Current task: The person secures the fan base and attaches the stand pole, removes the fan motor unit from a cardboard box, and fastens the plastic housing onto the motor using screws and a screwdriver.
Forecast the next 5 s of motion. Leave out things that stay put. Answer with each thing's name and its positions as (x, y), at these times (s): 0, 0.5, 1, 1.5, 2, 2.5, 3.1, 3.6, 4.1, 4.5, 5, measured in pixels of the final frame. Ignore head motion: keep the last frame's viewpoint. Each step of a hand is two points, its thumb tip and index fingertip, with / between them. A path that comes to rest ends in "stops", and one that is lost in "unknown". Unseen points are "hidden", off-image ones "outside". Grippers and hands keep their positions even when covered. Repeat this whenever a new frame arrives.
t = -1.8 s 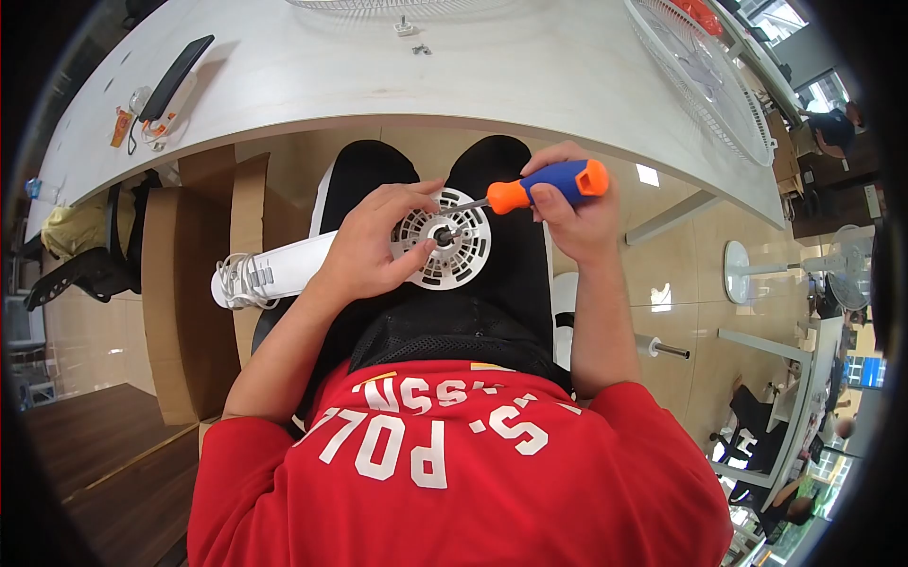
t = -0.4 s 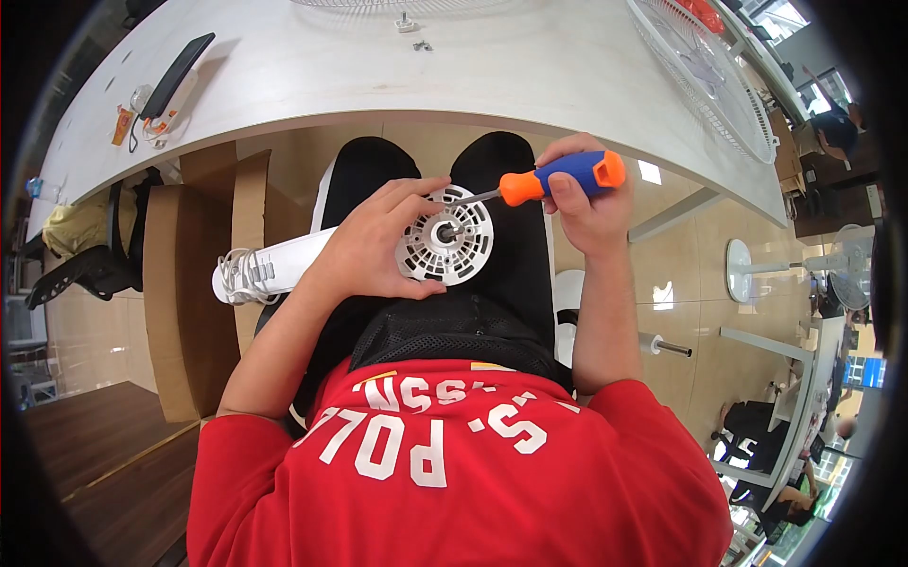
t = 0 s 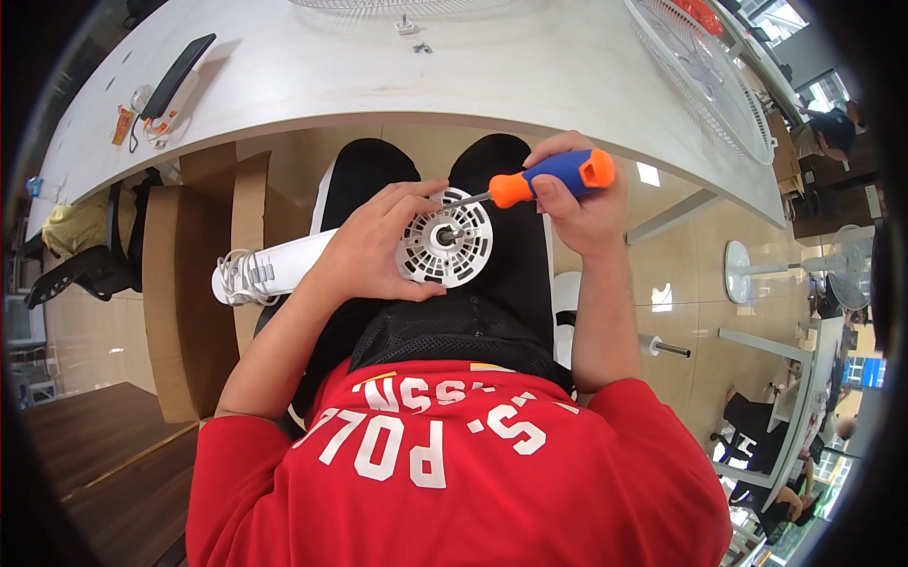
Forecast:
orange and blue screwdriver: (531, 184) (498, 184) (438, 175) (436, 171) (437, 182) (414, 201) (430, 175) (442, 173) (427, 189) (453, 198) (432, 180)
left hand: (436, 285)/(438, 210) (436, 284)/(433, 210) (436, 286)/(431, 202) (432, 287)/(425, 202) (428, 287)/(419, 204) (428, 291)/(422, 203) (434, 294)/(430, 208) stops
right hand: (523, 177)/(532, 168) (477, 186)/(501, 167) (416, 194)/(409, 128) (422, 166)/(437, 99) (420, 161)/(438, 110) (406, 183)/(407, 153) (441, 149)/(423, 109) (421, 160)/(403, 111) (409, 207)/(403, 164) (395, 214)/(425, 169) (435, 187)/(409, 140)

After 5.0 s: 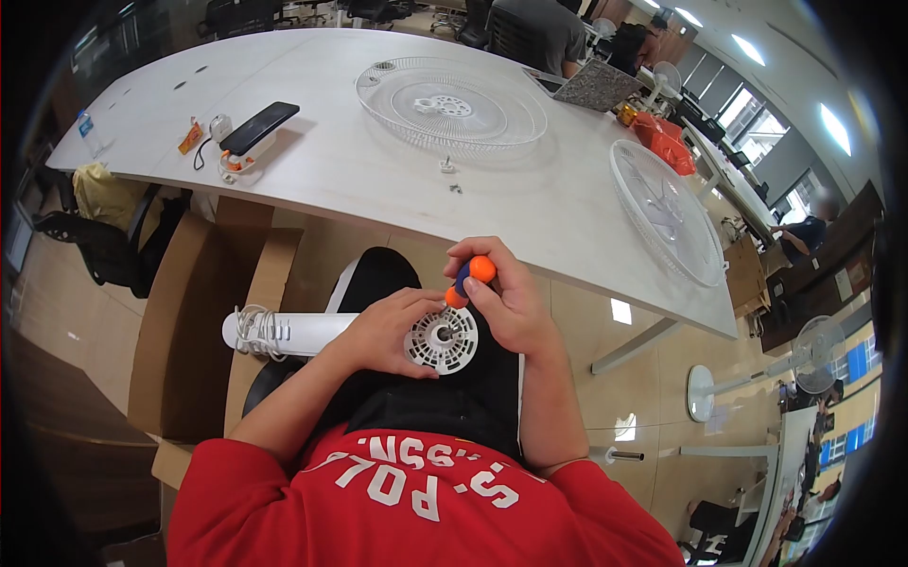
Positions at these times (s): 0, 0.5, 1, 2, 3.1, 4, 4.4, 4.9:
orange and blue screwdriver: (463, 286) (474, 291) (467, 295) (477, 292) (549, 232) (524, 215) (556, 283) (534, 354)
small metal screw: hidden hidden hidden (470, 198) (470, 198) (472, 202) (481, 272) (453, 350)
left hand: (434, 373)/(443, 310) (432, 373)/(445, 309) (435, 375)/(445, 300) (436, 374)/(445, 296) (435, 373)/(444, 296) (432, 374)/(445, 294) (432, 372)/(443, 292) (433, 371)/(439, 309)
right hand: (463, 291)/(454, 259) (437, 296)/(454, 268) (464, 286)/(473, 262) (472, 270)/(470, 238) (588, 206)/(570, 203) (556, 209)/(544, 203) (604, 281)/(583, 267) (583, 348)/(561, 335)

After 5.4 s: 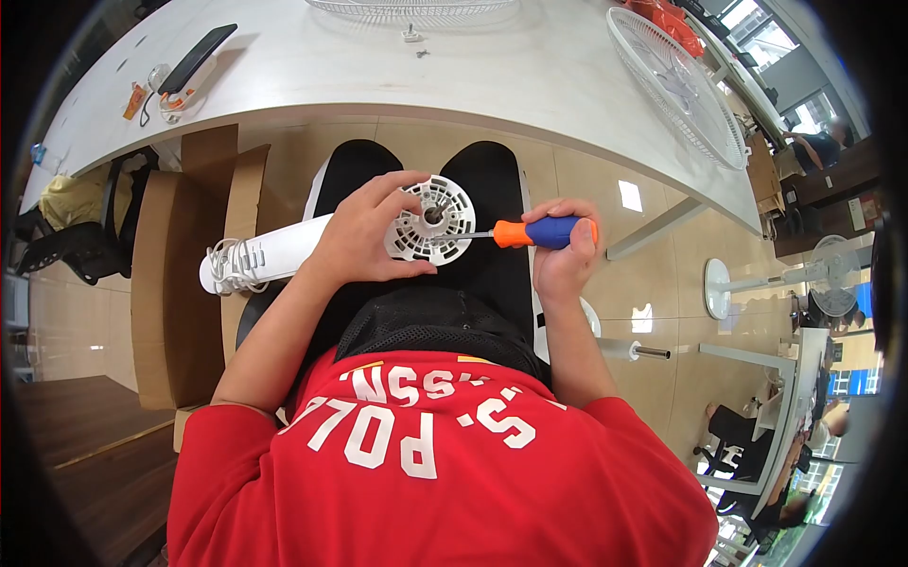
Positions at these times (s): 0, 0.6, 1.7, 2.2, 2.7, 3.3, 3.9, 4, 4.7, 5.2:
orange and blue screwdriver: (528, 232) (523, 237) (506, 231) (457, 211) (450, 205) (458, 207) (474, 187) (471, 181) (454, 198) (458, 192)
left hand: (426, 264)/(416, 210) (422, 255)/(429, 237) (420, 249)/(424, 239) (425, 263)/(412, 215) (421, 263)/(415, 205) stops
right hand: (582, 220)/(556, 211) (576, 227)/(552, 216) (532, 217)/(523, 205) (452, 214)/(442, 175) (439, 202)/(435, 140) (424, 197)/(440, 178) (435, 185)/(449, 181) (440, 188)/(454, 173) (484, 132)/(427, 176) (486, 121)/(432, 171)

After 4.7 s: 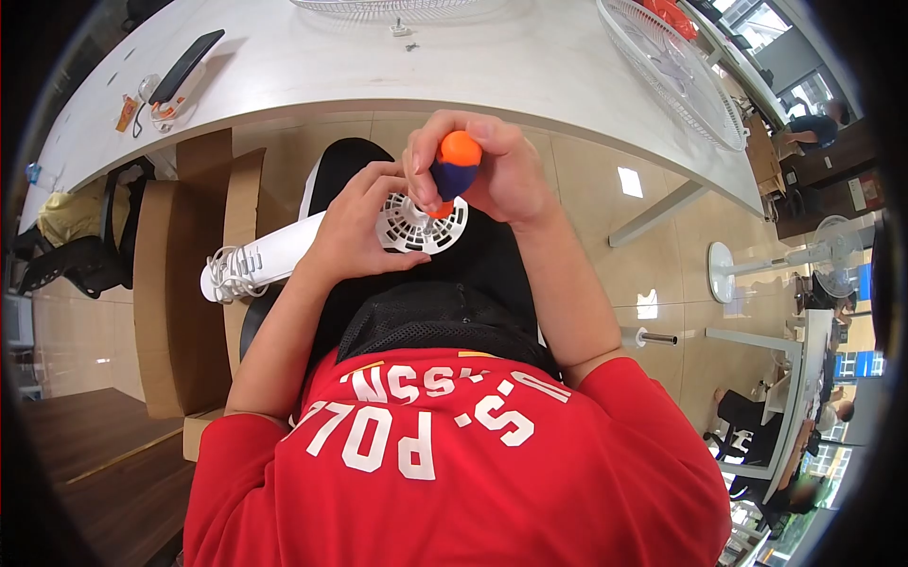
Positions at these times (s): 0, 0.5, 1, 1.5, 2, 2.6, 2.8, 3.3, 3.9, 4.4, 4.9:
orange and blue screwdriver: (448, 189) (453, 183) (437, 172) (454, 184) (435, 188) (452, 182) (457, 179) (447, 190) (428, 183) (427, 178) (448, 182)
right hand: (476, 119)/(420, 167) (477, 109)/(425, 162) (406, 176)/(401, 127) (402, 192)/(410, 163) (421, 183)/(416, 126) (427, 183)/(427, 134) (417, 176)/(431, 136) (419, 194)/(400, 136) (425, 178)/(422, 131) (405, 204)/(402, 124) (405, 192)/(418, 154)

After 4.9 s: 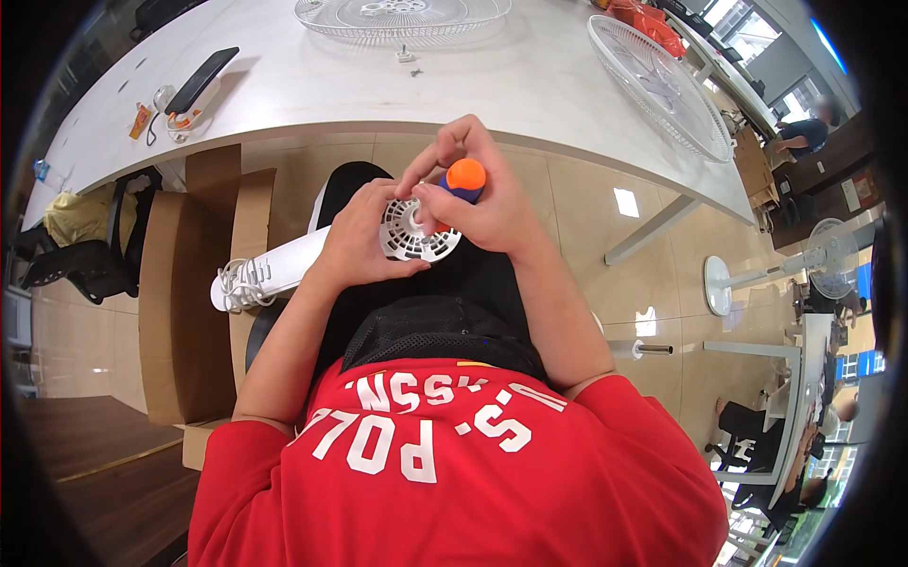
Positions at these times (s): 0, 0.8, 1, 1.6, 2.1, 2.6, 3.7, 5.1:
orange and blue screwdriver: (453, 196) (438, 199) (449, 202) (530, 138) (495, 70) (513, 65) (458, 161) (426, 166)
small metal screw: hidden hidden hidden (408, 72) (414, 72) (446, 50) (381, 202) (388, 210)
right hand: (414, 204)/(426, 170) (413, 196)/(431, 175) (414, 202)/(417, 197) (581, 92)/(531, 106) (537, 52)/(515, 64) (553, 55)/(529, 64) (486, 118)/(470, 137) (421, 164)/(426, 144)

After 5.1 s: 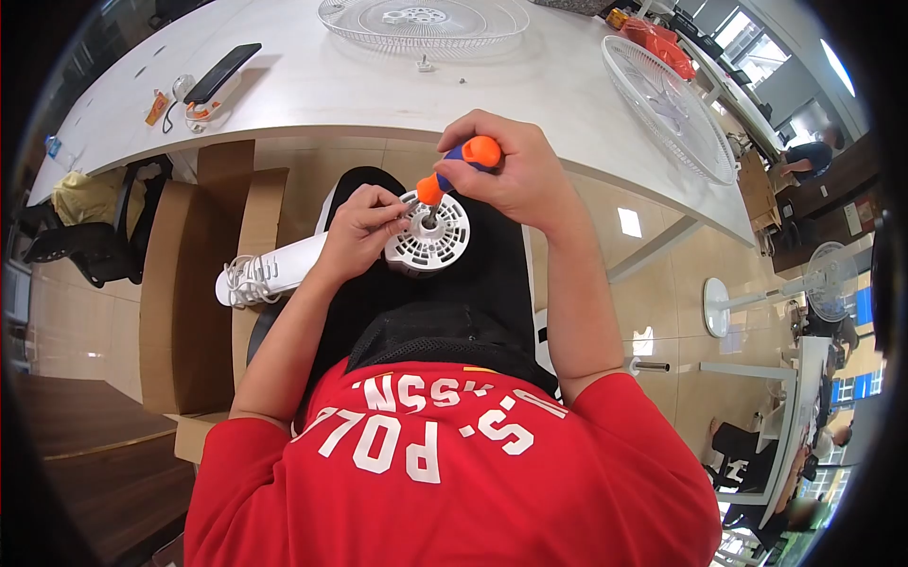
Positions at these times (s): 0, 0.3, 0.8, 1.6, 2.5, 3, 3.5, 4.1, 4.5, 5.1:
orange and blue screwdriver: (445, 174) (429, 183) (410, 180) (397, 175) (405, 178) (409, 188) (410, 189) (404, 195) (393, 189) (395, 211)
right hand: (441, 172)/(447, 153) (410, 189)/(422, 162) (379, 196)/(403, 167) (381, 174)/(371, 135) (374, 179)/(378, 146) (396, 199)/(386, 142) (400, 196)/(383, 139) (386, 214)/(370, 163) (393, 191)/(367, 151) (380, 207)/(349, 181)

